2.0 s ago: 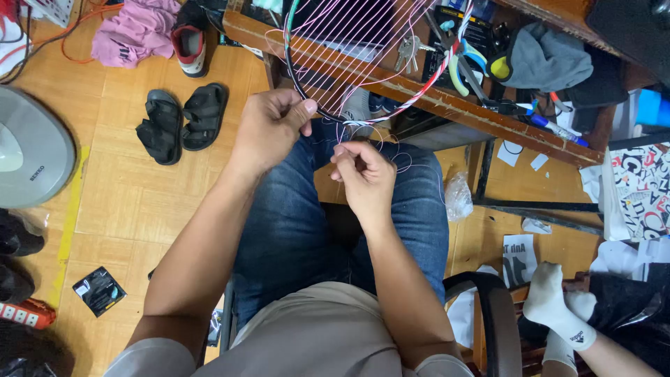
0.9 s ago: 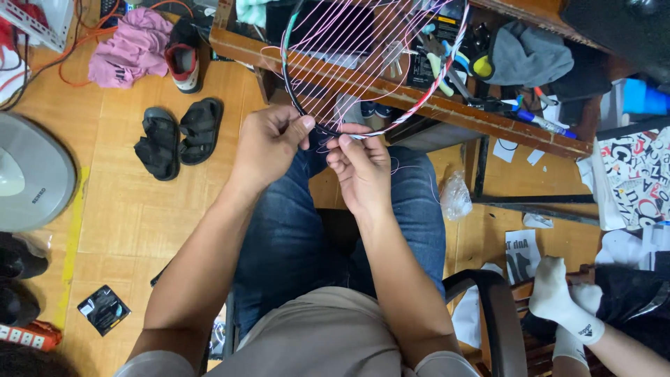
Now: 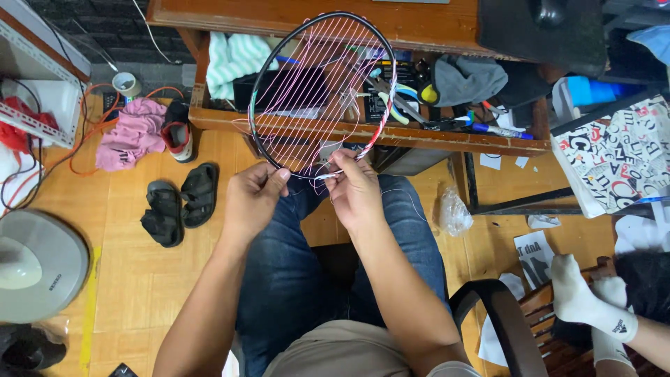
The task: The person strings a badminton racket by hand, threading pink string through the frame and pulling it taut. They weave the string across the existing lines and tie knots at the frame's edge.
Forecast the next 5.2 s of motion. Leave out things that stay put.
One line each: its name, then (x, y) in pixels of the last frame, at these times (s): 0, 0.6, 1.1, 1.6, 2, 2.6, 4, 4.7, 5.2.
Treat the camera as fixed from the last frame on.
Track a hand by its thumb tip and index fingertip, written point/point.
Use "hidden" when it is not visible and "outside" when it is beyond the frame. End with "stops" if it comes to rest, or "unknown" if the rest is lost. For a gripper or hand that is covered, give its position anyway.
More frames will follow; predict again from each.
badminton racket: (322, 94) (328, 99) (333, 103) (335, 105) (336, 106) (328, 105) stops
pink string: (322, 173) (341, 188) (340, 185) (341, 186) (337, 183) (332, 178) stops
right hand: (339, 156)/(342, 155) (371, 114)/(374, 115) (387, 93)/(389, 92) (389, 93)/(395, 92) (402, 81)/(408, 78) (414, 80)/(425, 85) (429, 67)/(425, 69) stops

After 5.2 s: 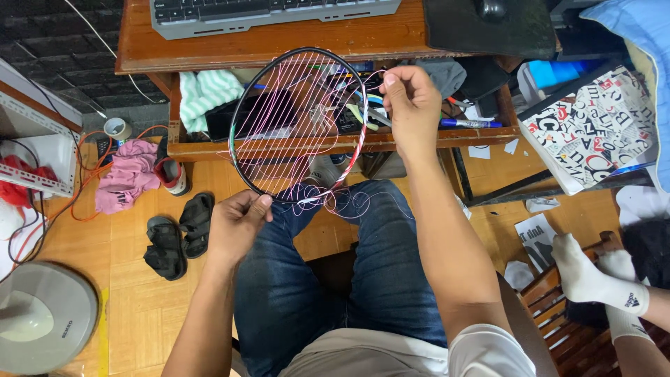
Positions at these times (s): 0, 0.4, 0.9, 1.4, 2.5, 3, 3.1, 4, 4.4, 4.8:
badminton racket: (298, 125) (299, 124) (298, 125) (297, 125) (297, 118) (294, 121) (296, 122) (294, 120) (292, 122) (288, 109)
pink string: (314, 194) (314, 194) (314, 195) (313, 193) (328, 197) (312, 196) (310, 197) stops
right hand: (388, 76)/(385, 79) (387, 75)/(384, 78) (388, 74)/(385, 77) (386, 74)/(383, 76) (355, 106)/(357, 100) (323, 147)/(327, 144) (326, 147)/(330, 145) (311, 167)/(311, 161) (304, 179)/(304, 173) (303, 197)/(300, 187)

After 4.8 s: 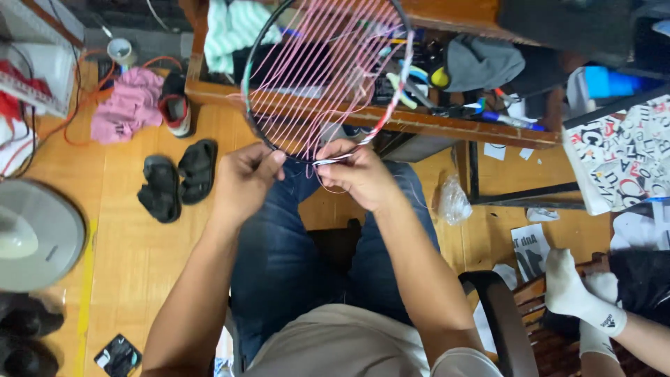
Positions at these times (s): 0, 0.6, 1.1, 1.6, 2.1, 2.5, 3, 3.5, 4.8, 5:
badminton racket: (328, 71) (290, 56) (192, 42) (262, 60) (259, 68) (317, 75) (209, 74) (247, 74) (252, 66) (253, 69)
pink string: (327, 173) (312, 165) (346, 146) (299, 154) (356, 144) (369, 172) (342, 162) (260, 170) (276, 155) (276, 159)
left hand: (282, 154)/(280, 173) (258, 142)/(259, 161) (191, 122)/(195, 139) (235, 129)/(236, 153) (230, 138)/(234, 156) (272, 145)/(272, 157) (195, 132)/(200, 153) (220, 139)/(221, 163) (225, 135)/(225, 159) (224, 134)/(224, 157)
right hand: (323, 170)/(321, 159) (337, 191)/(331, 194) (619, 214)/(612, 212) (358, 127)/(355, 119) (426, 143)/(432, 140) (413, 199)/(418, 197) (519, 211)/(534, 205) (273, 150)/(277, 139) (293, 159)/(298, 144) (288, 165)/(292, 159)

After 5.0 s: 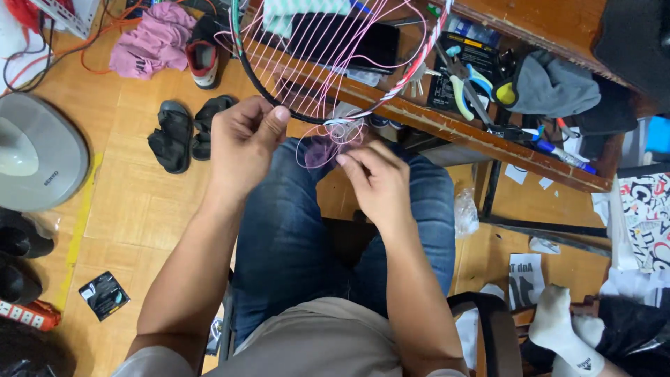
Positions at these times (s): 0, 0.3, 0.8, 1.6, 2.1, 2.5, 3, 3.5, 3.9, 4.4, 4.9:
badminton racket: (337, 42) (350, 45) (339, 44) (296, 32) (259, 23) (369, 42) (356, 56) (361, 60) stops
pink string: (331, 143) (333, 148) (332, 150) (406, 148) (387, 148) (383, 178) (337, 159) stops
left hand: (287, 106)/(280, 129) (294, 105)/(287, 131) (287, 103)/(282, 127) (261, 84)/(256, 113) (233, 79)/(234, 107) (308, 116)/(299, 140) (301, 112)/(294, 139) (302, 112)/(297, 137) stops
right hand: (341, 153)/(347, 148) (331, 152)/(341, 133) (346, 156)/(363, 129) (569, 260)/(569, 261) (535, 274)/(541, 268) (458, 180)/(462, 161) (355, 158)/(354, 157) stops

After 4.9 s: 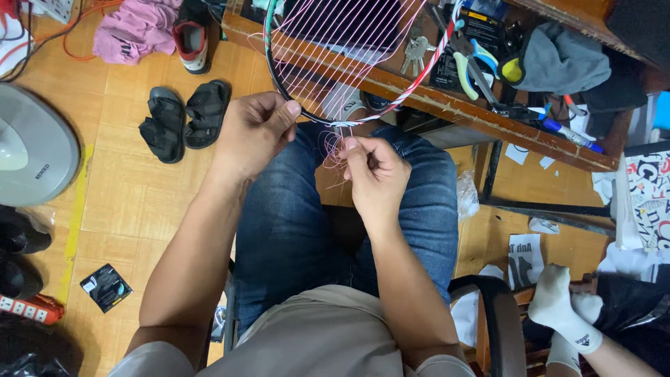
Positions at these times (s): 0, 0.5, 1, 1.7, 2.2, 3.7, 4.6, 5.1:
badminton racket: (358, 42) (360, 42) (354, 42) (357, 41) (360, 41) (354, 35) (400, 25) (423, 38)
pink string: (334, 148) (334, 150) (333, 147) (331, 149) (332, 148) (330, 149) (358, 139) (400, 172)
left hand: (298, 100)/(295, 127) (299, 101)/(294, 127) (297, 99)/(292, 126) (297, 99)/(292, 126) (299, 99)/(293, 128) (290, 93)/(292, 117) (315, 111)/(306, 135) (324, 127)/(310, 144)
right hand: (351, 142)/(347, 146) (350, 143)/(346, 146) (355, 144)/(350, 143) (352, 142)/(347, 141) (353, 143)/(347, 143) (342, 132)/(339, 135) (370, 130)/(377, 125) (506, 78)/(502, 84)

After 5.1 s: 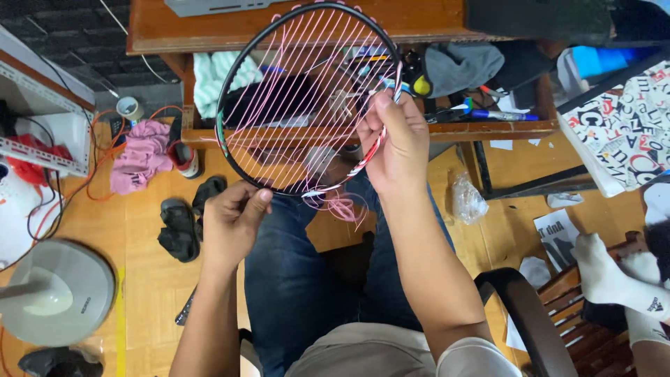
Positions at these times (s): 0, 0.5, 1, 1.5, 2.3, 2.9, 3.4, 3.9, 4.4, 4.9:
badminton racket: (310, 98) (311, 108) (311, 109) (314, 112) (274, 110) (281, 112) (285, 114) stops
pink string: (337, 203) (341, 205) (342, 215) (335, 207) (305, 202) (313, 204) stops
left hand: (269, 190)/(265, 207) (272, 193)/(269, 210) (275, 195)/(272, 211) (277, 197)/(274, 211) (240, 191)/(242, 207) (245, 192)/(246, 210) stops
right hand: (382, 100)/(385, 105) (383, 107)/(387, 112) (383, 107)/(388, 111) (389, 99)/(391, 100) (371, 115)/(378, 100) (398, 95)/(395, 98) stops

